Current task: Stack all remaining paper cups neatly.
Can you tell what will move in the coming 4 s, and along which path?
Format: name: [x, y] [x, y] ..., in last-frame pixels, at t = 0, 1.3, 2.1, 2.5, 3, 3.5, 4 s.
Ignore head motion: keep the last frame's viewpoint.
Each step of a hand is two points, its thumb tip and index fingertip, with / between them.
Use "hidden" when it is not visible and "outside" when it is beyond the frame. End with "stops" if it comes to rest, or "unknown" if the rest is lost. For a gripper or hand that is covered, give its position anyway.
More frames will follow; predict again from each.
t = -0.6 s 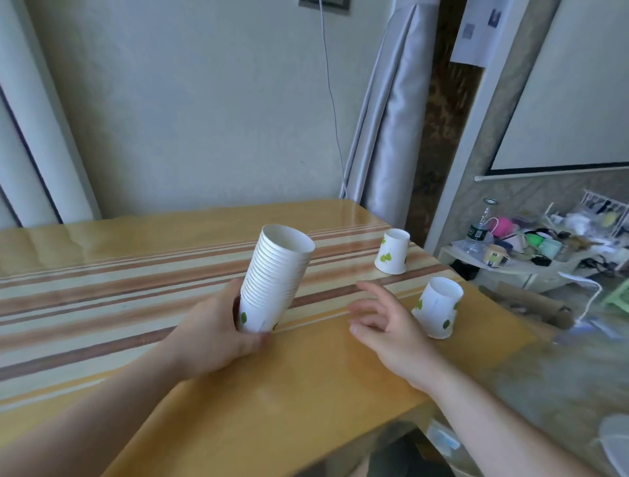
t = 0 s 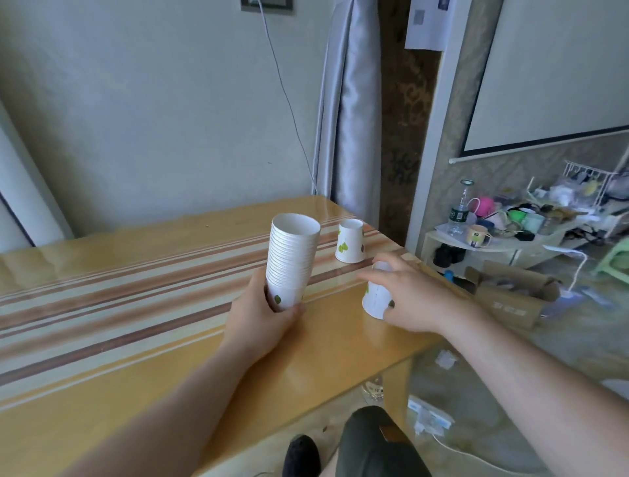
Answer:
tall stack of white paper cups: [290, 262] [293, 265] [291, 259] [292, 261] [292, 261] [285, 258] [174, 248]
white paper cup with green leaves: [379, 292] [323, 208] hidden hidden hidden hidden hidden
white paper cup with green leaves: [350, 241] hidden [357, 243] [363, 253] [341, 186] hidden hidden
left hand: [301, 306]/[280, 281] [296, 308]/[285, 270] [294, 306]/[285, 276] [295, 308]/[284, 278] [295, 309]/[285, 277] [298, 308]/[278, 270] [209, 309]/[189, 280]
right hand: [390, 308]/[353, 276] [314, 228]/[328, 190] [352, 244]/[366, 208] [358, 263]/[364, 225] [330, 199]/[340, 171] [279, 262]/[323, 202] [169, 289]/[181, 238]

